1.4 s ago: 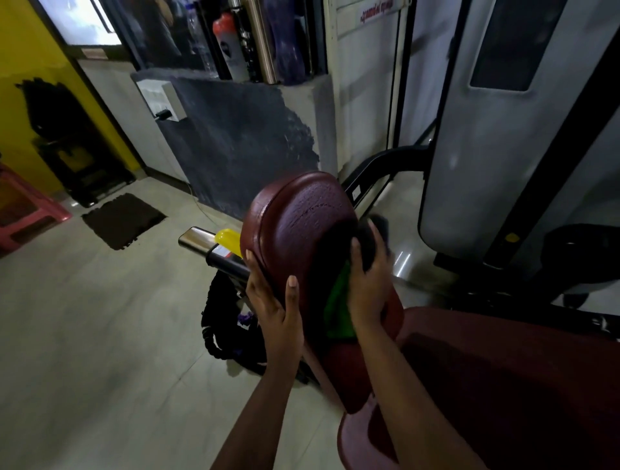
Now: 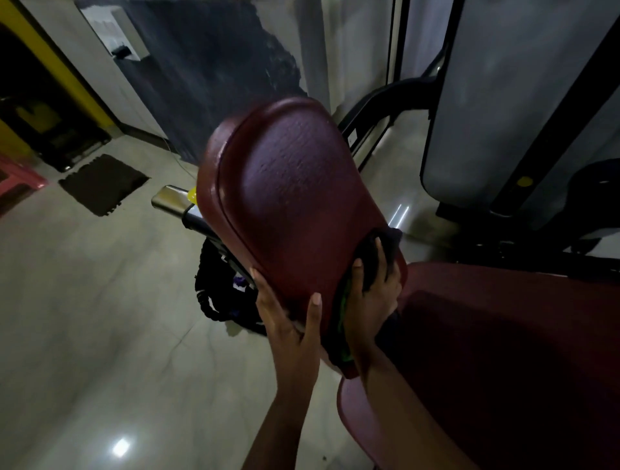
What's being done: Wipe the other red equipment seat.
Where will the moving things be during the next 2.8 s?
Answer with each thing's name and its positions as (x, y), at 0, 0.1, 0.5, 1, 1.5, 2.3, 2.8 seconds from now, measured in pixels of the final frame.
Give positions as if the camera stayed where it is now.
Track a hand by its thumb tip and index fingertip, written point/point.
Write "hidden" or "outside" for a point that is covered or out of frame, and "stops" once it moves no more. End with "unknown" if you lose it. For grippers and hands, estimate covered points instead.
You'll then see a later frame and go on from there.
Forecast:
green and black cleaning cloth: (355, 296) (367, 302) (376, 347) (389, 445) outside hidden hidden
left hand: (320, 294)/(252, 266) (322, 292)/(251, 268) (315, 294)/(248, 269) (299, 362)/(287, 311) outside unknown
right hand: (363, 262)/(382, 241) (381, 265)/(397, 251) (390, 298)/(400, 290) (376, 369)/(395, 344) outside unknown

